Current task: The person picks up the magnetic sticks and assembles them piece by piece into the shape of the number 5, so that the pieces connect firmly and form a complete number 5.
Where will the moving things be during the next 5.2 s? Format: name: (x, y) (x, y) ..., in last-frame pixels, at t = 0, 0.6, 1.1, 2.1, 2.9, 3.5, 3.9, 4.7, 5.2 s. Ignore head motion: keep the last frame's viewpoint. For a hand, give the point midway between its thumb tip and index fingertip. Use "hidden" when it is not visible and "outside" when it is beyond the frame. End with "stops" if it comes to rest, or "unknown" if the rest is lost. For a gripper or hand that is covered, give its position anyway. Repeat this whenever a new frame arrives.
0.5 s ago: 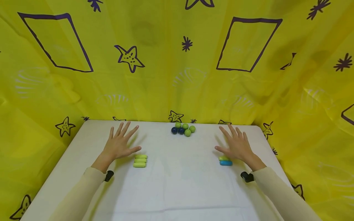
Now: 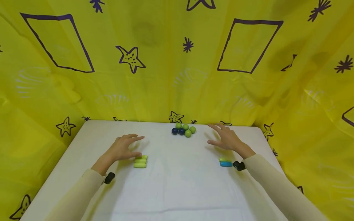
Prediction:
lime green magnetic stick: (142, 157) (142, 157) (142, 157) (141, 154) (148, 149) (165, 147) (175, 147) (184, 147) (185, 147)
green magnetic ball: (192, 130) (192, 130) (193, 129) (195, 130) (195, 143) (193, 147) stops
left hand: (144, 146) (145, 152) (145, 153) (143, 155) (151, 150) (168, 148) (178, 148) (186, 147) (188, 148)
right hand: (211, 134) (197, 128) (195, 129) (197, 130) (197, 143) (195, 147) stops

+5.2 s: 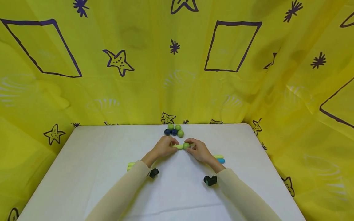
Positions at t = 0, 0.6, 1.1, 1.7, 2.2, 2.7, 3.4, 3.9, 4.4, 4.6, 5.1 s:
dark blue magnetic ball: (168, 132) (168, 132) (168, 132) (167, 132) (167, 132) (166, 132) (166, 142) (167, 146) stops
left hand: (181, 148) (181, 147) (175, 134) (171, 131) (171, 132) (171, 132) (170, 141) (171, 146) stops

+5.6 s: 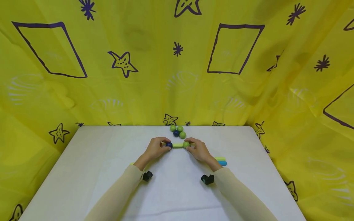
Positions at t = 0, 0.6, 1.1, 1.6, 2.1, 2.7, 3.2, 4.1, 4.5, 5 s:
lime green magnetic stick: hidden hidden hidden (136, 165) (136, 165) (138, 162) (138, 160) (143, 157) (149, 157) (161, 155)
left hand: (173, 145) (173, 143) (169, 143) (152, 150) (142, 160) (142, 161) (143, 160) (148, 157) (154, 156) (166, 155)

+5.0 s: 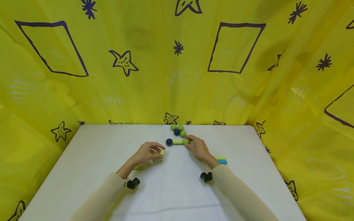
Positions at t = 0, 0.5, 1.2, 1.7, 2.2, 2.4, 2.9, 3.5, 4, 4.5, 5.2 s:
lime green magnetic stick: (161, 153) (168, 151) stops
left hand: (166, 154) (172, 150) (173, 149) (173, 148) (173, 149) (174, 149) (174, 150) (174, 151) (173, 143) (177, 133) (181, 132)

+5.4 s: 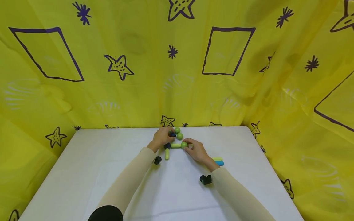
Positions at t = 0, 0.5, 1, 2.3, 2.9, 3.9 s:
dark blue magnetic ball: (172, 135) (171, 136) (170, 134) (163, 157) (163, 160) (162, 160)
left hand: (177, 135) (176, 136) (174, 135) (167, 158) (166, 161) (165, 161)
right hand: (186, 145) (186, 145) (186, 145) (186, 143) (186, 143) (172, 152)

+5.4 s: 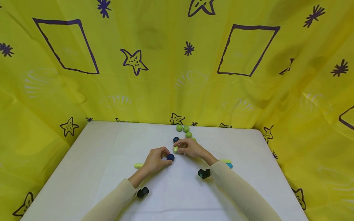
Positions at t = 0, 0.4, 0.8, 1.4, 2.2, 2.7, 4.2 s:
right hand: (178, 149) (178, 149) (179, 150) (180, 150) (208, 151) (219, 155) (223, 158)

